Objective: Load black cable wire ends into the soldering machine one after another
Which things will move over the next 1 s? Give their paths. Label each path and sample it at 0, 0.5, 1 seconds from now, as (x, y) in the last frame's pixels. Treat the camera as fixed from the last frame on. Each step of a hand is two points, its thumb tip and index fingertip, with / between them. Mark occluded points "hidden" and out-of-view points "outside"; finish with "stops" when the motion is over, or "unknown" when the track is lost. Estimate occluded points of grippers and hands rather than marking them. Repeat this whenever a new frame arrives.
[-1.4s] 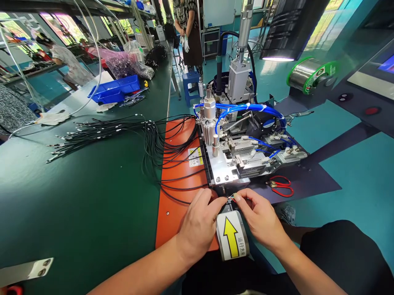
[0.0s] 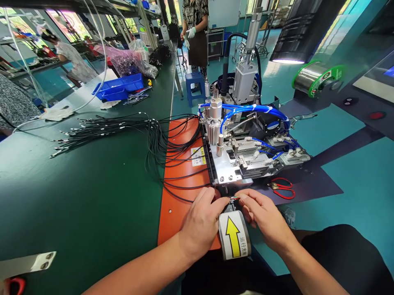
left hand: (224, 206)/(230, 203) (223, 204)/(230, 203) (215, 206)/(219, 209)

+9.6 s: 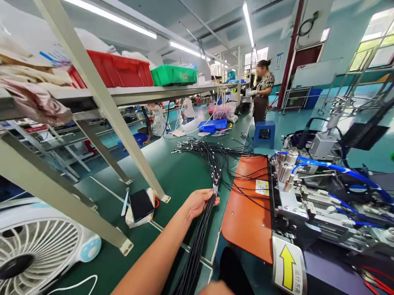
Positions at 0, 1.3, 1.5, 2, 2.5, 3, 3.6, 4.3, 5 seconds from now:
bundle of black cables: (206, 216) (210, 204) (207, 203) (210, 208) (208, 206) (208, 201) (209, 203) stops
clear plastic wrap strip: (215, 189) (214, 187) (215, 186) (213, 187) (210, 184) (212, 184) (212, 183) (214, 185) (225, 177)
left hand: (216, 190)/(217, 193) (212, 183)/(214, 185) (214, 186)/(215, 192) (211, 186)/(212, 185) (207, 181)/(204, 179) (214, 189)/(214, 187) (215, 186)/(213, 186) (216, 190)/(213, 183) (208, 178)/(212, 184)
right hand: (197, 261)/(196, 253) (215, 187)/(214, 190) (218, 186)/(216, 192) (212, 194)/(209, 189) (212, 188)/(209, 188) (216, 184)/(214, 186) (213, 183)/(212, 180) (211, 178)/(210, 177) (217, 184)/(217, 187)

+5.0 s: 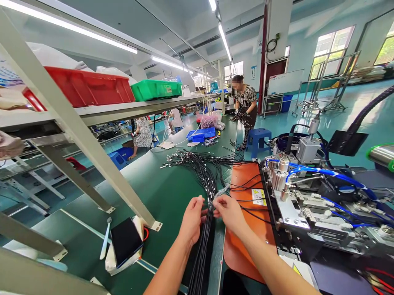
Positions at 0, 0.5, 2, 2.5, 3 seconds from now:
clear plastic wrap strip: (220, 193) (211, 205) hidden hidden hidden
left hand: (203, 197)/(207, 202) (209, 204)/(209, 207) unknown
right hand: (213, 202)/(213, 205) (211, 216)/(212, 204) unknown

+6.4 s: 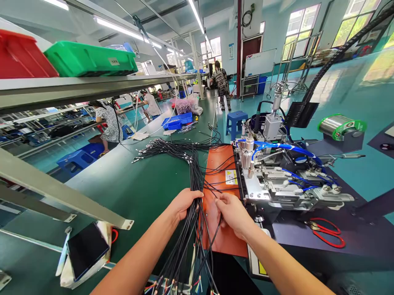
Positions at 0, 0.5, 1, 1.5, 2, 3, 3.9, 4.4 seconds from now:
black cable: (210, 190) (216, 191) (213, 204) (207, 206) stops
right hand: (212, 203)/(215, 206) (227, 218)/(227, 223) unknown

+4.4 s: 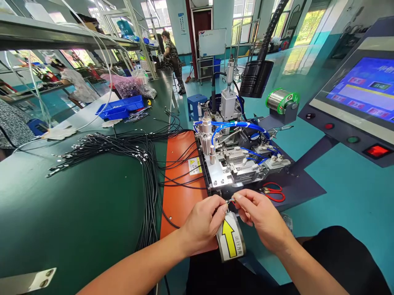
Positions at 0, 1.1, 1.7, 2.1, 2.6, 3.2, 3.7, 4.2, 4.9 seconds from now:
left hand: (227, 207)/(227, 213) (218, 210)/(225, 207) stops

